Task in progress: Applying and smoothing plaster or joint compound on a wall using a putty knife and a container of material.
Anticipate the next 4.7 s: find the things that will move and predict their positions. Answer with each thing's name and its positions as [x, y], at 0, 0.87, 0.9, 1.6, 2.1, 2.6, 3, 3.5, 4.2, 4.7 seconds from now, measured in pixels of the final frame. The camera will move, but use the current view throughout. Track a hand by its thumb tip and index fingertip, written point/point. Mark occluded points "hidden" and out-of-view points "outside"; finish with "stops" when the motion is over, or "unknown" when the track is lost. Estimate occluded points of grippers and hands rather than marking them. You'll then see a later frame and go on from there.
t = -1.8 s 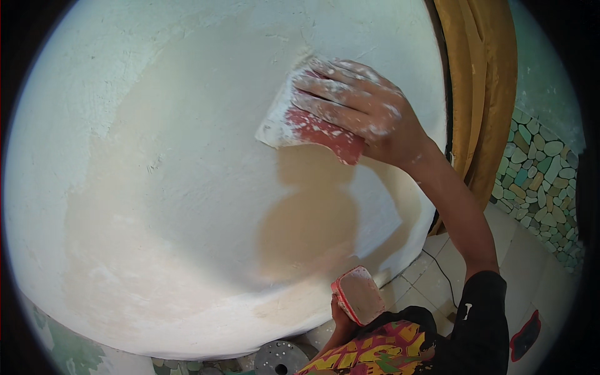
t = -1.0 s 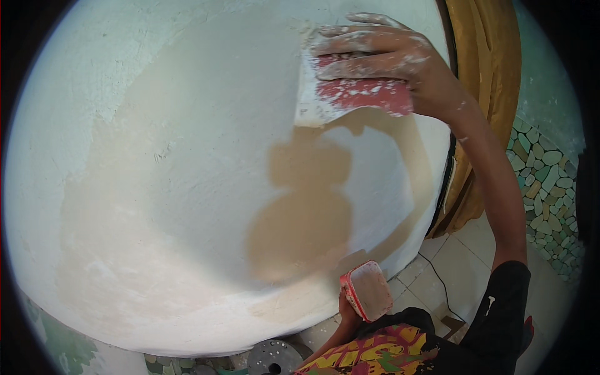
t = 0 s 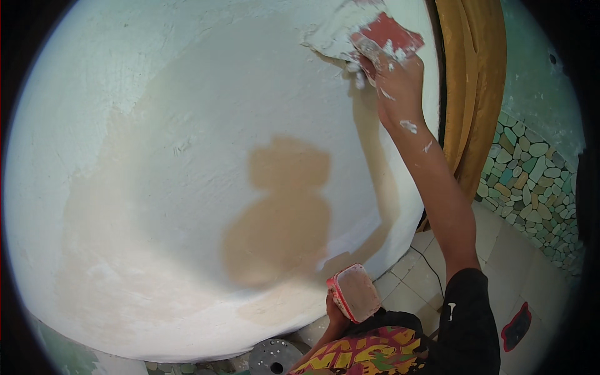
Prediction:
red plastic putty scraper: [364, 33] [373, 78] [368, 70] [293, 107] [324, 119] [282, 95] [316, 21] [361, 11] [371, 7] [314, 43]
red-rimmed plaster container: [354, 293] [352, 291] [353, 292] [365, 285] [363, 286] [363, 291] stops
left hand: [327, 292]/[341, 282] [326, 290]/[342, 279] [328, 290]/[343, 279] [341, 283]/[353, 274] [338, 286]/[350, 275] [338, 289]/[349, 279] stops
right hand: [359, 41]/[356, 35] [386, 87]/[365, 66] [385, 81]/[362, 59] [318, 107]/[299, 89] [336, 133]/[319, 111] [302, 99]/[281, 82] outside [362, 3]/outside [366, 4]/outside [342, 51]/[313, 32]

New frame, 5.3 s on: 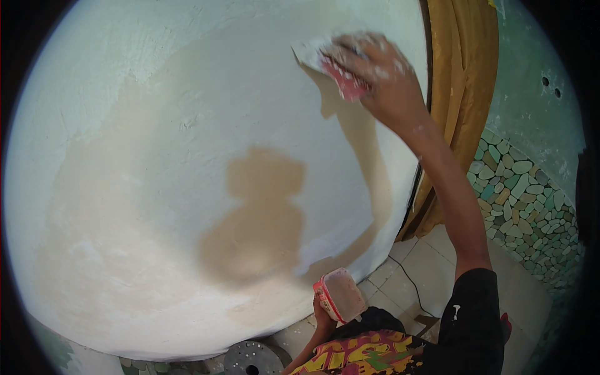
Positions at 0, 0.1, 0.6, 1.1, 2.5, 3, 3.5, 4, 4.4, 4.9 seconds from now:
red plastic putty scraper: [333, 64] [344, 107] [319, 54] [380, 53] [350, 41] [360, 89] [363, 22] [372, 83] [395, 57] [391, 41]
right hand: [353, 74]/[331, 52] [360, 111]/[342, 90] [338, 68]/[321, 46] [384, 55]/[381, 44] [358, 49]/[353, 24] [364, 99]/[359, 73] [366, 27]/[353, 2] [384, 91]/[373, 67] [399, 76]/[389, 47] [408, 63]/[387, 38]

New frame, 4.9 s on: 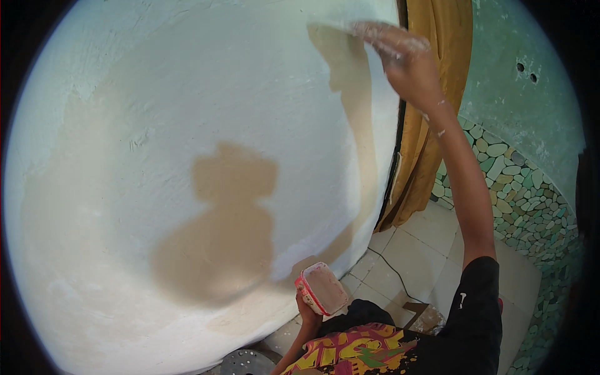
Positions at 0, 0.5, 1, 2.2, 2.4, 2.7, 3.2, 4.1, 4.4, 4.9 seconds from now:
red plastic putty scraper: [354, 30] [353, 21] [332, 17] [284, 78] [290, 103] [337, 47] [333, 54] [355, 44] [358, 20] [366, 19]
left hand: [298, 290]/[309, 280] [300, 285]/[312, 275] [304, 284]/[316, 275] [309, 287]/[322, 279] [306, 286]/[320, 278] [302, 290]/[314, 281] stops
right hand: [373, 51]/[350, 27] [360, 47]/[335, 22] [347, 40]/[315, 15] [305, 91]/[276, 65] [312, 111]/[277, 88] [347, 58]/[335, 36] [340, 67]/[334, 47] [363, 74]/[348, 45] [364, 24]/[351, 4] [369, 45]/[351, 18]

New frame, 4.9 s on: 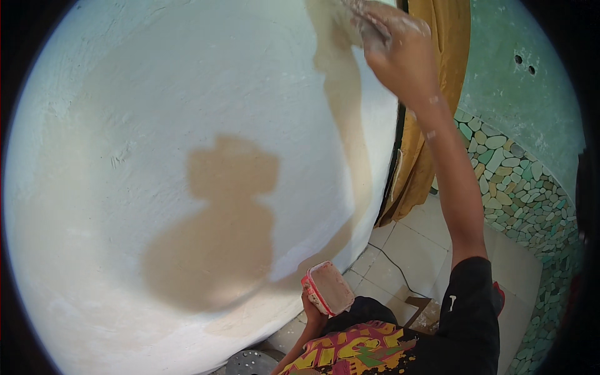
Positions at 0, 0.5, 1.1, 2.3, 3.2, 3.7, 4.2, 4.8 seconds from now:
red plastic putty scraper: [361, 13] [348, 46] [351, 61] [333, 72] [287, 92] [337, 255] [351, 256] [351, 254]
red-rimmed plaster container: [328, 289] [328, 290] [324, 292] [326, 291] [334, 283] [333, 281] [337, 272] [345, 266]
left hand: [303, 289]/[316, 279] [302, 289]/[316, 279] [298, 292]/[311, 282] [300, 290]/[313, 280] [308, 283]/[322, 271] [306, 288]/[317, 266] [318, 282]/[323, 264] [326, 277]/[320, 273]
right hand: [365, 41]/[345, 13] [355, 72]/[335, 47] [353, 79]/[339, 54] [339, 84]/[327, 64] [304, 119]/[286, 101] [341, 253]/[340, 245] [347, 249]/[345, 246] [350, 243]/[338, 255]

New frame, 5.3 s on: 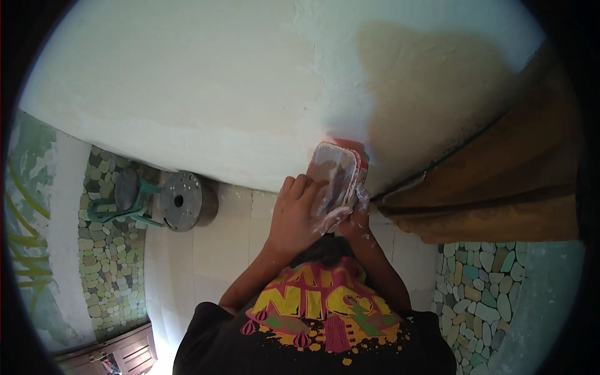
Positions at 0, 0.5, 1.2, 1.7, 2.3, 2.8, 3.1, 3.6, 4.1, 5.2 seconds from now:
red plastic putty scraper: [323, 187] [328, 198] [333, 196] [339, 197] [346, 197] [356, 202] [357, 200] [358, 202] [362, 203] [327, 197]
red-rimmed plaster container: [337, 178] [347, 200] [342, 204] [351, 200] [354, 201] [356, 200] [361, 203] [365, 201] [364, 200] [359, 198]
left hand: [334, 210]/[326, 185] [321, 217]/[326, 186] [329, 212]/[335, 173] [339, 204]/[344, 184] [338, 214]/[345, 187] [349, 216]/[359, 191] [353, 217]/[361, 190] [353, 216]/[362, 192] [359, 210]/[366, 195] [315, 205]/[313, 196]
right hand: [362, 186]/[344, 175] [375, 195]/[354, 179] [364, 197]/[349, 184] [374, 196]/[358, 183] [380, 195]/[364, 180] [382, 197]/[365, 185] [389, 199]/[372, 186] [390, 199]/[374, 185] [387, 199]/[374, 186] [384, 193]/[365, 171]

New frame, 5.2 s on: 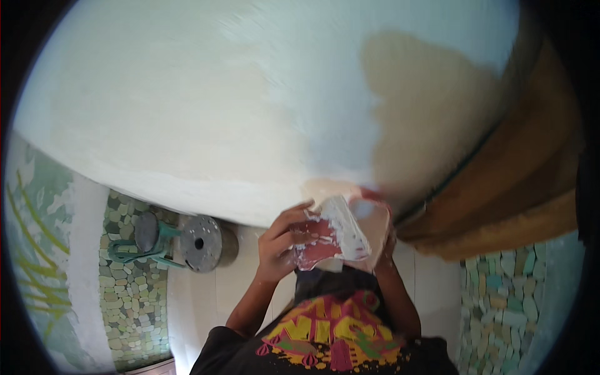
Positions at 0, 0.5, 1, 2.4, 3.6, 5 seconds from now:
red plastic putty scraper: [330, 236] [249, 81] [256, 59] [286, 63] [307, 85] [294, 64]
left hand: [320, 244]/[316, 236] [237, 112]/[174, 96] [261, 136]/[240, 55] [292, 76]/[297, 39] [292, 106]/[297, 46] [309, 100]/[262, 45]
right hand: [392, 222]/[373, 203] [396, 217]/[378, 206] [397, 219]/[381, 207] [397, 233]/[380, 215] [398, 211]/[380, 209] [394, 214]/[377, 214]

